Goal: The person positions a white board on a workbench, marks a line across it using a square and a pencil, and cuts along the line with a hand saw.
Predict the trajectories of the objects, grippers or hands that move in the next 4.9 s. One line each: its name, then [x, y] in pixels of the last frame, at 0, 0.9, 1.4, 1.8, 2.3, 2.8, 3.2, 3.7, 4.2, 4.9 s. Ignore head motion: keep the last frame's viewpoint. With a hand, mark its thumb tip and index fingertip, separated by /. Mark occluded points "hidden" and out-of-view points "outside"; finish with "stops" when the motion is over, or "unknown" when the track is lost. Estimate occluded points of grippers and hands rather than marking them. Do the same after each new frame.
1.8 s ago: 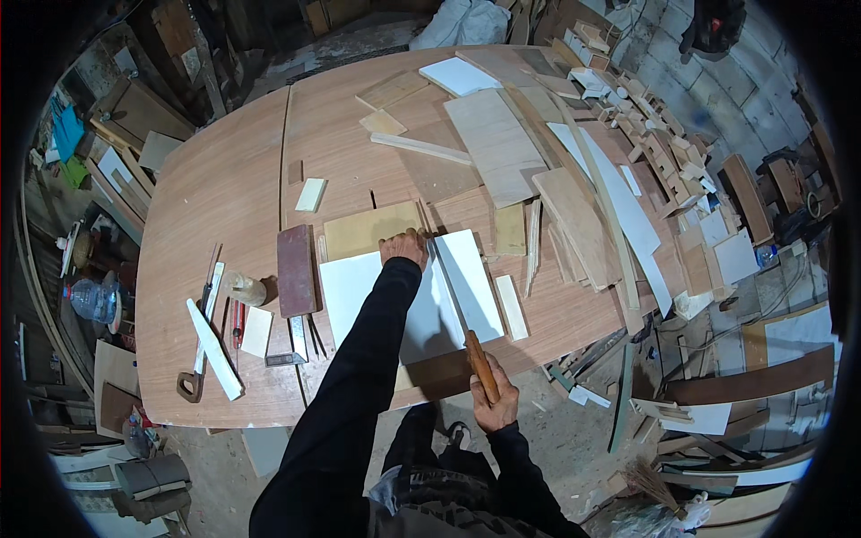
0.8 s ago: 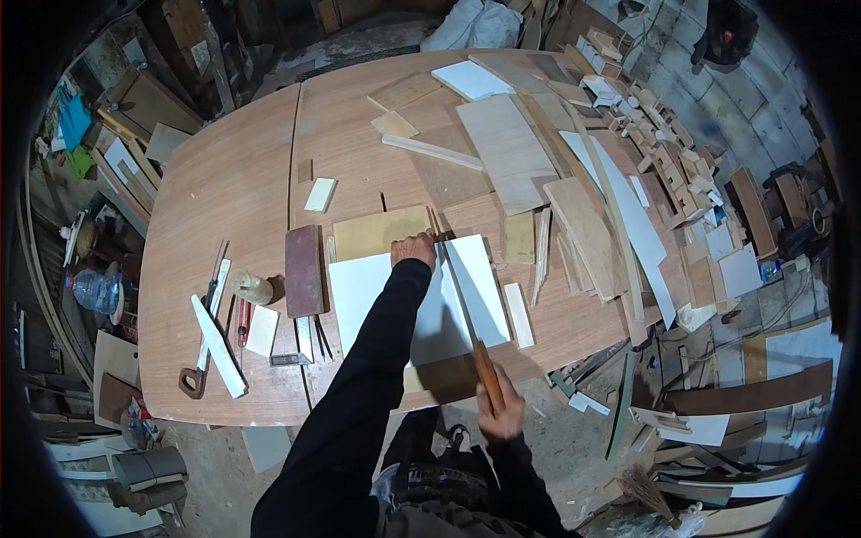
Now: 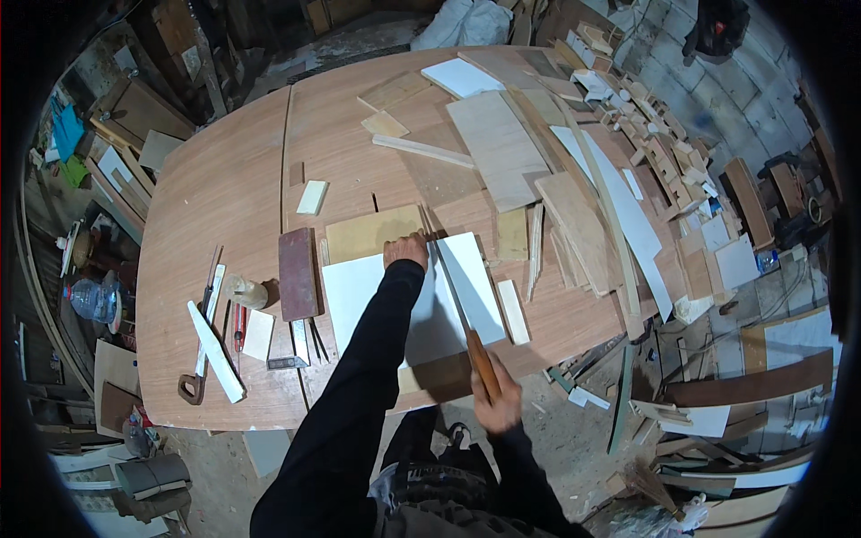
hand saw with orange wooden handle: [467, 327] [463, 346] [473, 361] [474, 350] [460, 309] [464, 345] [471, 358] [464, 341] [464, 338] [468, 368]
large white rectangular board: [413, 300] [409, 304] [415, 305] [414, 304] [412, 306] [410, 307] [411, 305] [410, 304] [410, 302] [415, 331]
left hand: [421, 235]/[416, 248] [415, 238]/[410, 251] [421, 238]/[415, 253] [420, 238]/[415, 251] [423, 241]/[419, 251] [419, 236]/[413, 251] [421, 238]/[415, 252] [419, 239]/[414, 252] [420, 242]/[412, 254] [419, 304]/[406, 281]
right hand: [478, 377]/[489, 353] [476, 396]/[482, 370] [483, 413]/[490, 386] [490, 404]/[494, 378] [475, 365]/[484, 339] [482, 401]/[485, 373] [480, 405]/[486, 381] [472, 386]/[481, 366] [475, 391]/[483, 365] [480, 417]/[488, 391]

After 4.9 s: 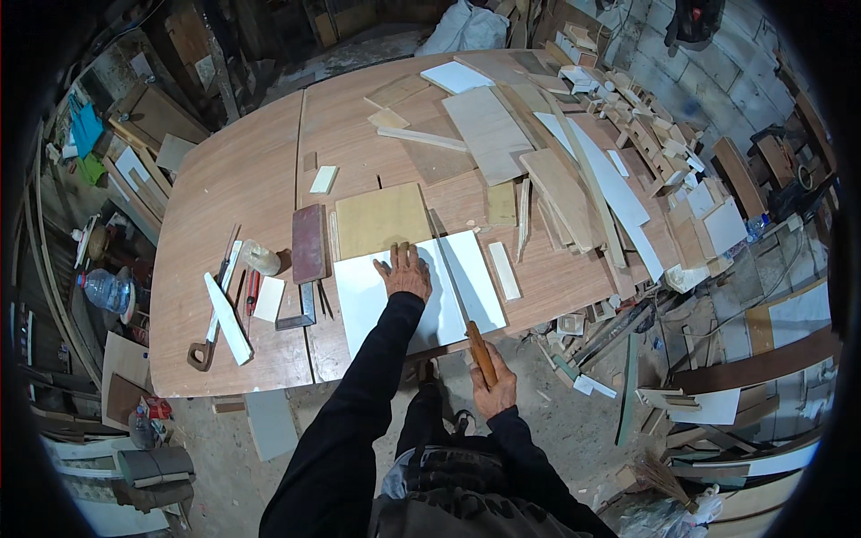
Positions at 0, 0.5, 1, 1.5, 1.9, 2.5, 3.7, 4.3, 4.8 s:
hand saw with orange wooden handle: [467, 319] [472, 331] [474, 330] [478, 332] [481, 331] [485, 329] [499, 326] [486, 330] [483, 325]
large white rectangular board: [420, 295] [420, 294] [422, 294] [426, 294] [428, 290] [433, 294] [437, 296] [436, 297] [428, 293]
left hand: [423, 269]/[412, 248] [436, 275]/[423, 254] [373, 272]/[340, 269] [381, 274]/[349, 268] [379, 275]/[349, 268] [370, 265]/[349, 272] [351, 251]/[356, 248] [355, 259]/[345, 260] [380, 277]/[376, 275]
right hand: [479, 369]/[486, 342] [486, 384]/[496, 356] [490, 385]/[499, 359] [493, 385]/[502, 360] [496, 382]/[505, 356] [499, 382]/[507, 356] [519, 377]/[528, 354] [500, 385]/[511, 359] [498, 380]/[509, 352]

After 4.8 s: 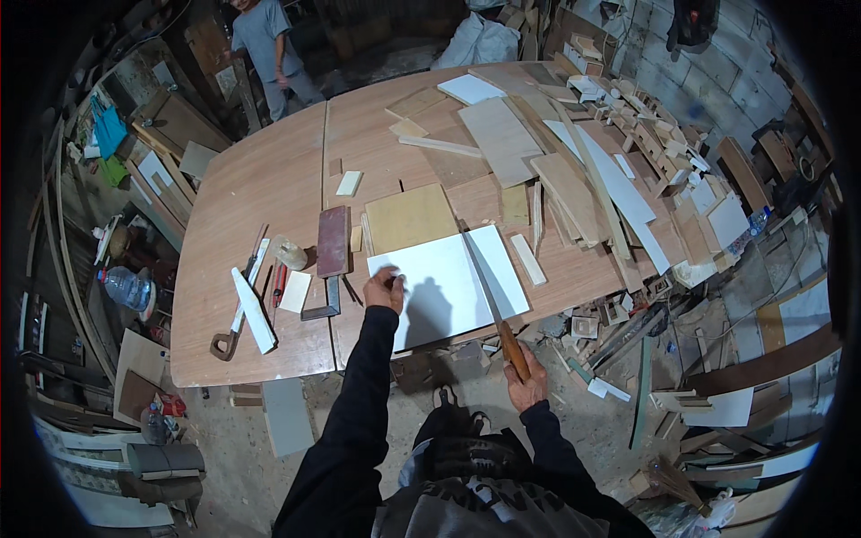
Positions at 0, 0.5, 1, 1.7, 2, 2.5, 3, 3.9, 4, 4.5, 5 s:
left hand: [400, 273]/[396, 272] [328, 290]/[354, 306] [456, 294]/[447, 280] [465, 281]/[452, 261] [461, 279]/[448, 258] [460, 278]/[448, 260] [460, 276]/[447, 257] [462, 276]/[446, 258] [462, 276]/[445, 258] [462, 274]/[450, 254] [464, 272]/[455, 252]
right hand: [510, 368]/[521, 341] [508, 357]/[515, 334] [509, 363]/[518, 334] [509, 359]/[518, 338] [514, 353]/[522, 332] [520, 343]/[524, 328] [516, 346]/[521, 325] stops

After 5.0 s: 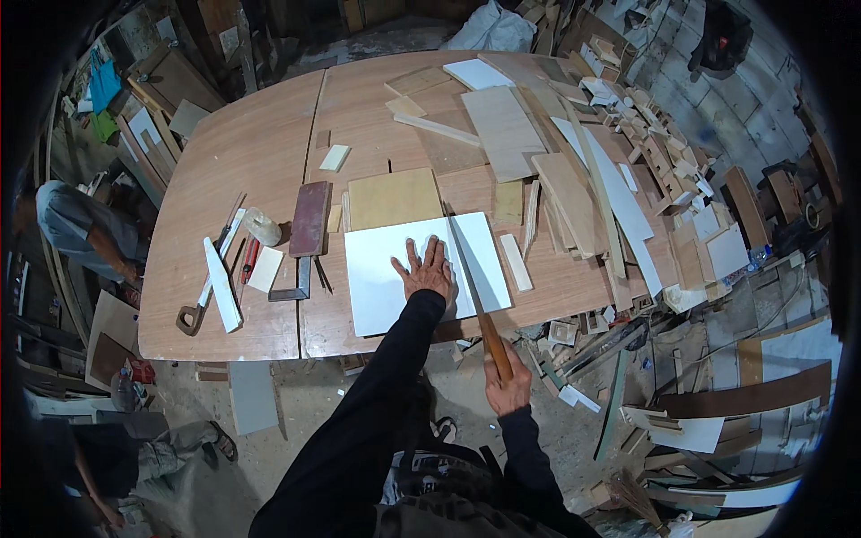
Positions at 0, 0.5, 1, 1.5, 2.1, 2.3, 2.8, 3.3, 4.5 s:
hand saw with orange wooden handle: [480, 309] [488, 325] [481, 307] [487, 328] [486, 325] [478, 307] [487, 327] [482, 324] [480, 308]
right hand: [495, 360]/[499, 338] [496, 373]/[503, 352] [493, 358]/[500, 335] [498, 384]/[508, 360] [494, 373]/[501, 349] [491, 360]/[497, 337] [497, 381]/[507, 357] [495, 376]/[502, 352] [493, 364]/[499, 340]

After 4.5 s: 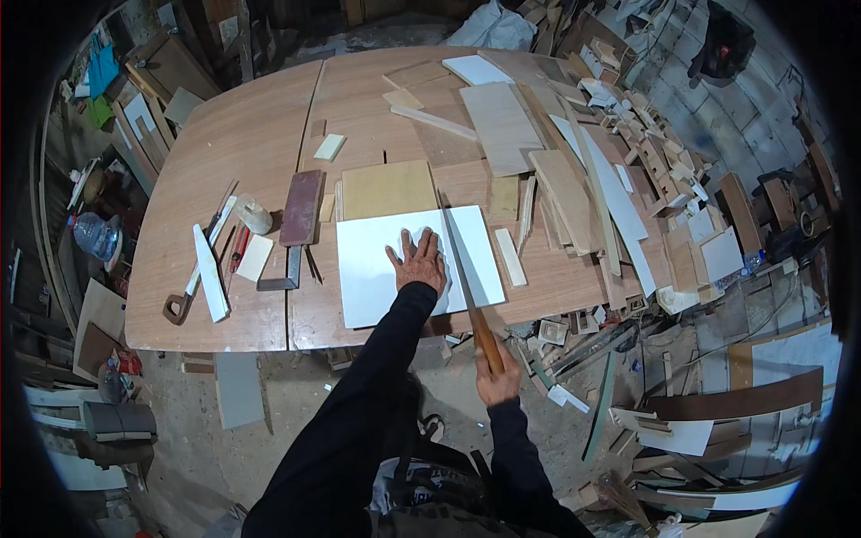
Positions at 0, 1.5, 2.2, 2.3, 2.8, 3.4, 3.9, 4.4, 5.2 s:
hand saw with orange wooden handle: [471, 301] [472, 306] [472, 301] [473, 321] [473, 300] [475, 315] [469, 311] [477, 315] [471, 295]
right hand: [483, 358]/[490, 334] [487, 362]/[494, 338] [484, 354]/[491, 329] [487, 377]/[493, 354] [488, 360]/[497, 337] [488, 373]/[497, 347] [483, 366]/[491, 344] [486, 368]/[495, 345] [482, 347]/[490, 323]

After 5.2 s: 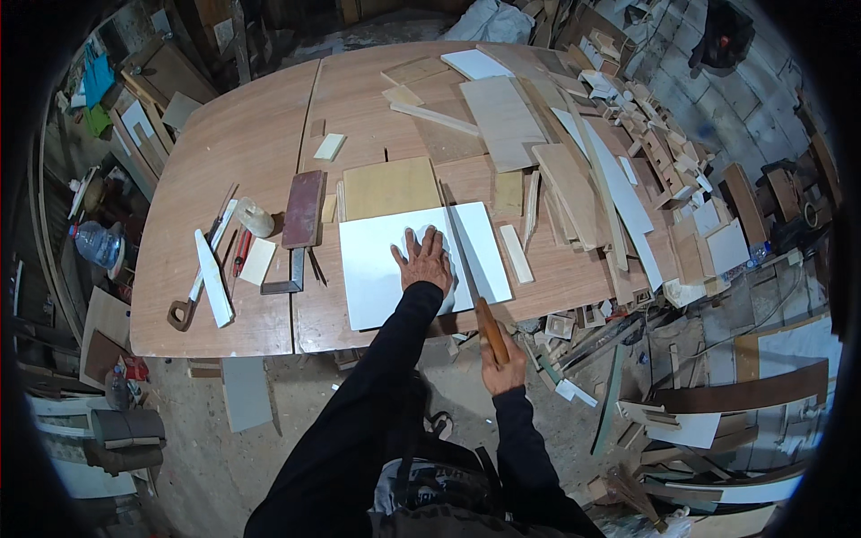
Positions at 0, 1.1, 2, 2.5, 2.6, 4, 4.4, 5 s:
hand saw with orange wooden handle: [475, 293] [474, 312] [475, 301] [479, 319] [483, 311] [479, 301] stops
right hand: [488, 346]/[495, 321] [486, 369]/[496, 344] [489, 353]/[497, 328] [494, 374]/[504, 348] [496, 366]/[505, 340] [497, 362]/[508, 336] [489, 357]/[494, 332] [488, 353]/[496, 328]

